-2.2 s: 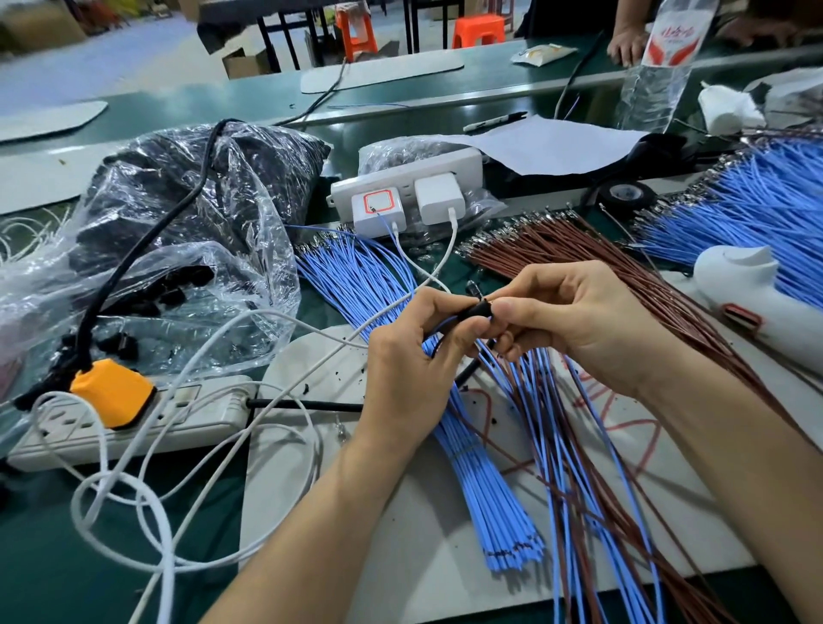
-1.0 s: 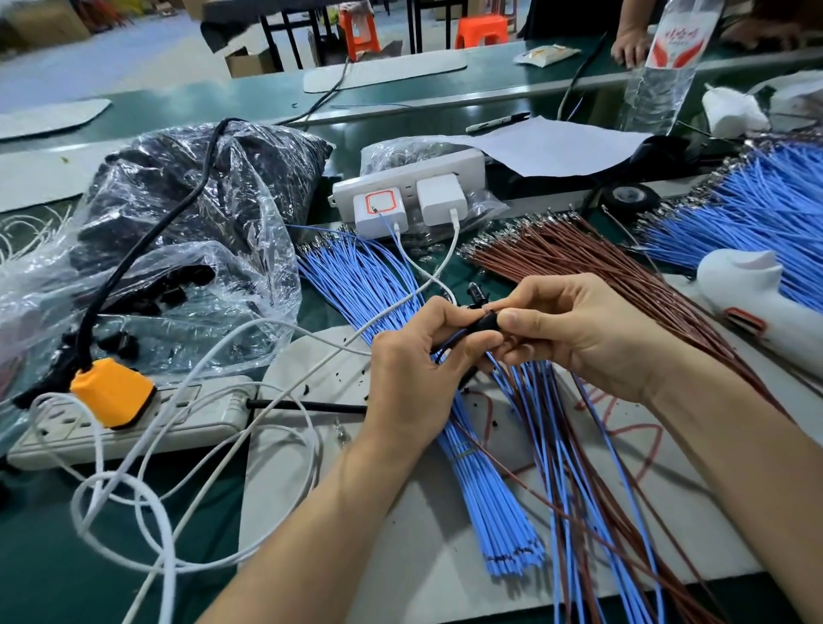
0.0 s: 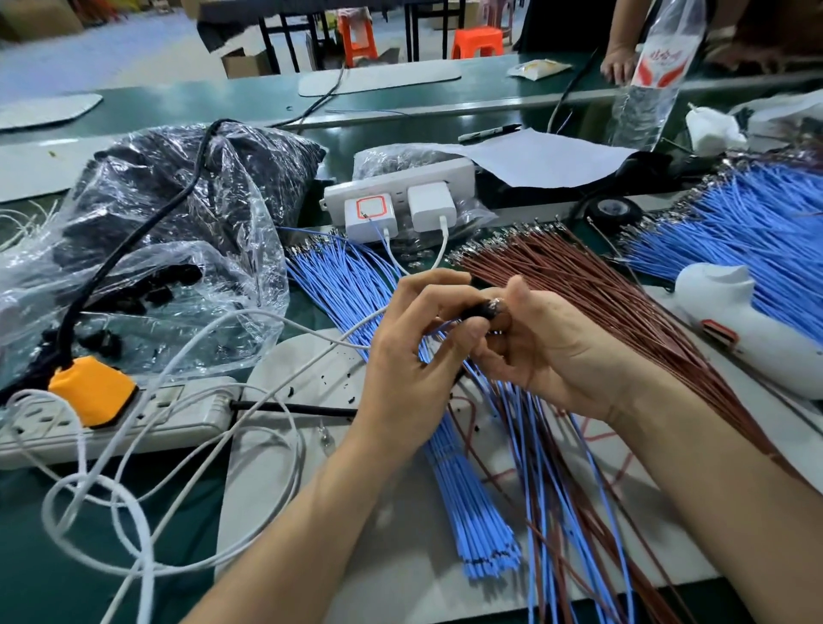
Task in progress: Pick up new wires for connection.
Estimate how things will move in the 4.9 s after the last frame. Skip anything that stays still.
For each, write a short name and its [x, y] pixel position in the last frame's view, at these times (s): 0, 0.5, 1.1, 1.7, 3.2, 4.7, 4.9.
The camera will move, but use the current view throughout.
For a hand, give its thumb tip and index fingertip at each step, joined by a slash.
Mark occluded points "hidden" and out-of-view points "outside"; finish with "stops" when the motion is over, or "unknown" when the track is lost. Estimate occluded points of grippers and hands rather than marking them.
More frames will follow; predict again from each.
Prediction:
black socket with blue and brown wires: [478, 311] [469, 316] [466, 320] [461, 305] [472, 311] stops
tiny clear bulb: [495, 306] [496, 297] [496, 288] [498, 267] hidden hidden hidden
left hand: [478, 314]/[489, 298] [484, 317]/[488, 296] [477, 316]/[483, 279] [457, 315]/[470, 294] [482, 317]/[472, 297] [482, 317]/[475, 290] [484, 315]/[477, 288]
right hand: [514, 279]/[452, 307] [472, 293]/[441, 309] [500, 272]/[499, 278] [509, 266]/[507, 255] [463, 322]/[464, 313] [456, 318]/[452, 320] [457, 327]/[457, 315]

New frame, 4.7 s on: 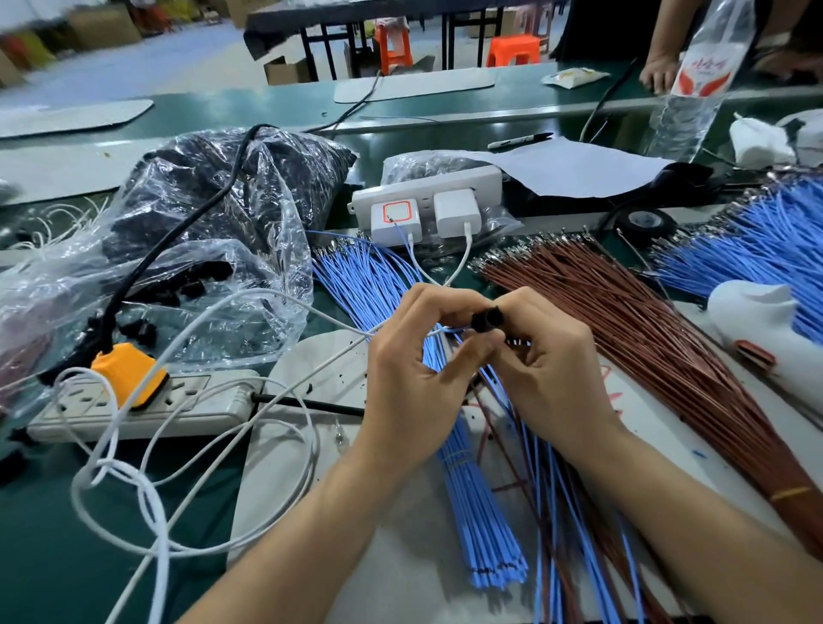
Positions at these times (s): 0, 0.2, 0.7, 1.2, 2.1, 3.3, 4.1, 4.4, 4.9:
left hand: [497, 326]/[490, 298] [498, 323]/[493, 296] [482, 318]/[481, 292] [473, 318]/[481, 313] stops
right hand: [471, 325]/[467, 326] [472, 334]/[472, 322] [486, 313]/[494, 292] [480, 316]/[486, 300] [480, 320]/[486, 302] [484, 320]/[490, 302] [487, 319]/[491, 301] [488, 321]/[493, 300] [481, 324]/[490, 298]

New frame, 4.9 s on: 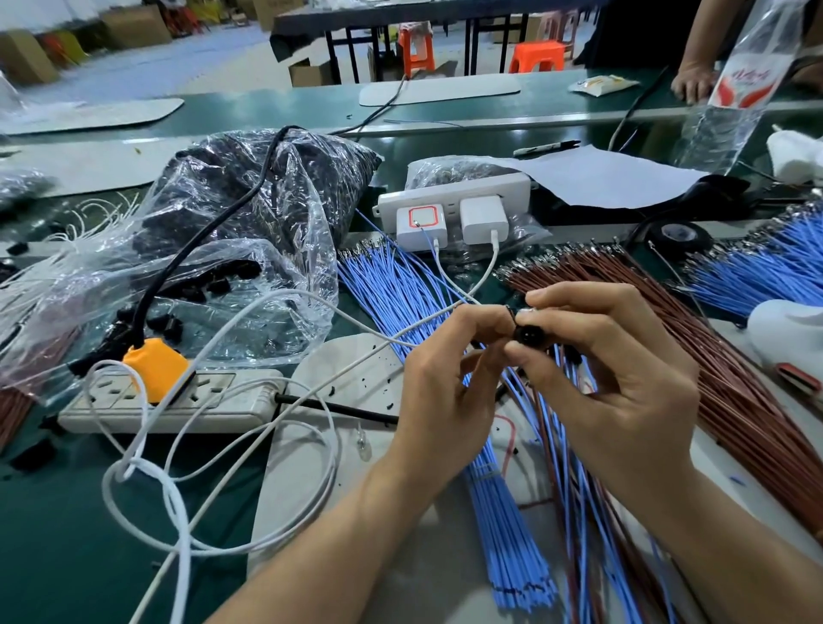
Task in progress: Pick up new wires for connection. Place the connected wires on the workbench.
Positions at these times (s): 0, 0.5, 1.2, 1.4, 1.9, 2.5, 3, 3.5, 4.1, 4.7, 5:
black socket with blue and brown wires: [529, 336] [523, 315] [504, 324] [500, 328] [507, 339] [508, 350] [514, 337] [545, 314] [599, 289] [565, 311] [565, 311]
left hand: [506, 334]/[513, 326] [512, 332]/[514, 302] [504, 328]/[511, 301] [503, 332]/[503, 303] [515, 346]/[510, 327] [516, 357]/[512, 339] [523, 341]/[521, 326] [528, 327]/[530, 263] [670, 623]/[617, 608] [439, 367]/[431, 353] [449, 366]/[456, 341]
right hand: [516, 336]/[526, 309] [525, 319]/[531, 291] [532, 316]/[531, 307] [520, 323]/[528, 305] [537, 321]/[516, 323] [533, 344]/[517, 341] [525, 330]/[512, 321] [575, 314]/[514, 310] [588, 272]/[597, 258] [462, 401]/[474, 408] [462, 399]/[476, 408]

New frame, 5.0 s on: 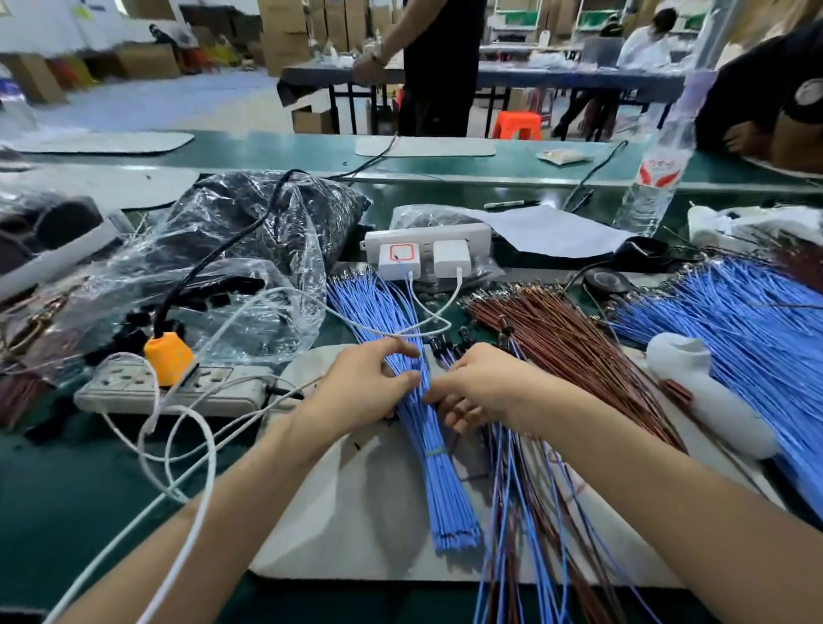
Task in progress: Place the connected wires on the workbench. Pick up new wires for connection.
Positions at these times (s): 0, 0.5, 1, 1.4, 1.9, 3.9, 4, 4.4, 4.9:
single blue wire: [424, 386] [451, 327] [657, 140] [613, 322] [597, 276] [508, 320] [509, 319] [512, 314] [523, 306]
single brown wire: hidden hidden hidden hidden [574, 258] [475, 333] [478, 330] [490, 324] [501, 314]
left hand: [414, 371]/[421, 352] [435, 381]/[437, 361] [482, 346]/[492, 333] [539, 314]/[550, 316] [561, 248]/[573, 242] unknown
right hand: [422, 397]/[432, 403] [459, 296]/[457, 305] [715, 147]/[721, 169] [616, 338]/[615, 353] [593, 293]/[592, 295] [539, 284]/[520, 287] [538, 285]/[515, 290] [536, 285]/[512, 293] [572, 279]/[550, 283]

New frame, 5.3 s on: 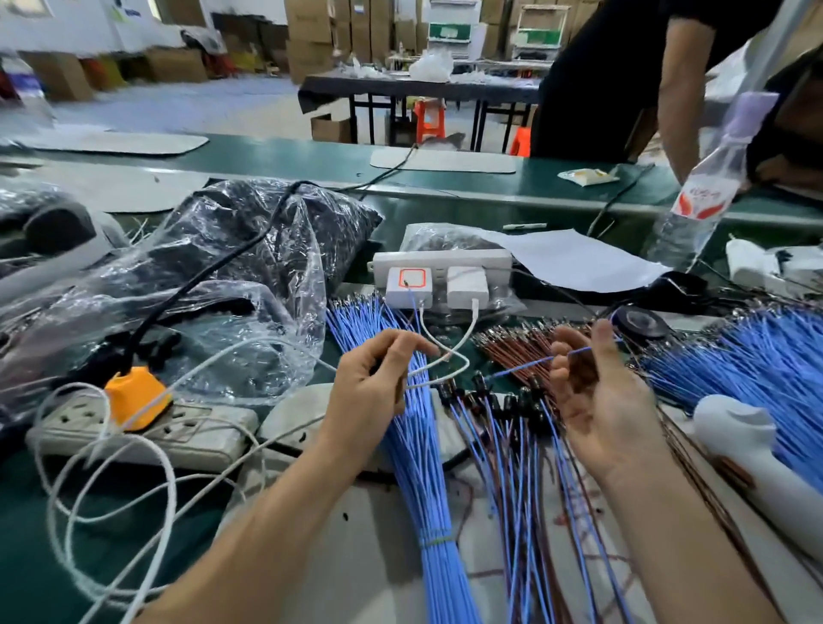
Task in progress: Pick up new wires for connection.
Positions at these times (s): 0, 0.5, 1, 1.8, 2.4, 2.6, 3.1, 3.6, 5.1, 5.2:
single blue wire: [566, 354] [530, 349] [557, 355] [558, 363] [546, 371] [545, 370] [537, 358] [562, 304] [521, 326] [520, 326]
single brown wire: [534, 337] [510, 353] [521, 346] [548, 343] [546, 353] [545, 354] [520, 351] [464, 331] [328, 336] [327, 336]
small black socket: hidden hidden [426, 369] [457, 366] [457, 372] [462, 374] [456, 373] [549, 341] [466, 368] [466, 371]
left hand: [415, 334]/[443, 353] [459, 374]/[484, 336] [447, 375]/[453, 346] [458, 378]/[460, 355] [464, 378]/[455, 363] [469, 379]/[461, 364] [464, 378]/[444, 377] [352, 327]/[381, 326] [449, 368]/[451, 356] [447, 368]/[451, 360]
right hand: [588, 323]/[551, 333] [465, 378]/[454, 377] [508, 347]/[520, 350] [513, 346]/[522, 347] [493, 354]/[497, 356] [487, 355]/[492, 357] [460, 377]/[467, 370] [559, 334]/[564, 328] [461, 394]/[470, 367] [456, 394]/[469, 368]

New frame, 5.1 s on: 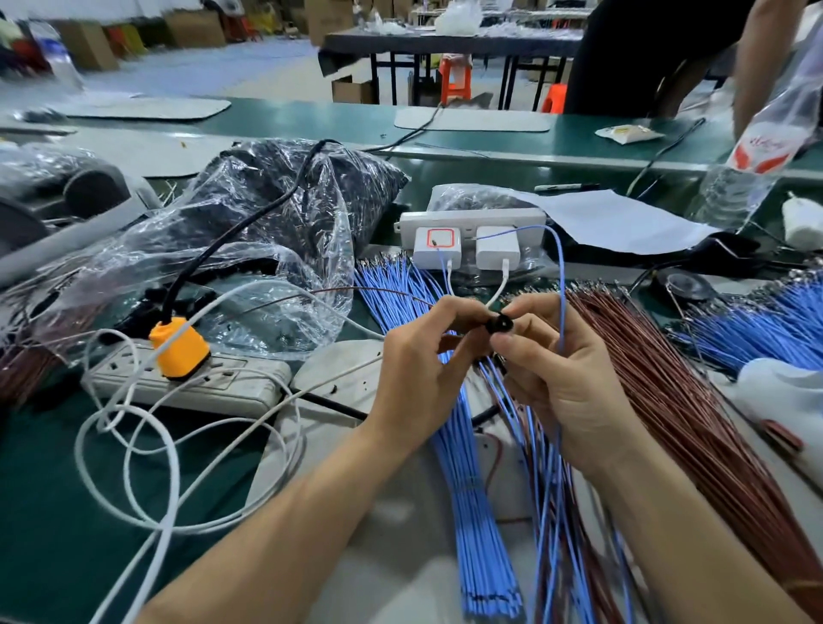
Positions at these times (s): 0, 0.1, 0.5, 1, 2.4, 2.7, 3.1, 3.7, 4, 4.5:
single blue wire: [562, 277] [561, 276] [557, 277] [550, 287] [625, 286] [641, 290] [646, 290] [619, 302] [568, 239] [447, 401]
single brown wire: [360, 288] [358, 288] [353, 291] [353, 292] [348, 291] [348, 291] [351, 297] [343, 314] [329, 315] [303, 307]
small black socket: [500, 323] [500, 325] [496, 327] [494, 332] [495, 335] [487, 331] [493, 336] [508, 344] [475, 303] [406, 281]
left hand: [482, 324]/[483, 312] [479, 324]/[483, 316] [480, 325]/[485, 315] [475, 326]/[482, 317] [493, 340]/[504, 312] [487, 336]/[496, 309] [491, 339]/[501, 314] [510, 343]/[510, 320] [493, 320]/[481, 299] [407, 278]/[420, 281]
right hand: [495, 346]/[506, 320] [491, 347]/[504, 321] [471, 357]/[504, 326] [480, 348]/[484, 321] [593, 271]/[568, 242] [613, 264]/[595, 235] [615, 264]/[601, 232] [542, 293]/[507, 283] [477, 344]/[474, 331] [486, 570]/[494, 574]

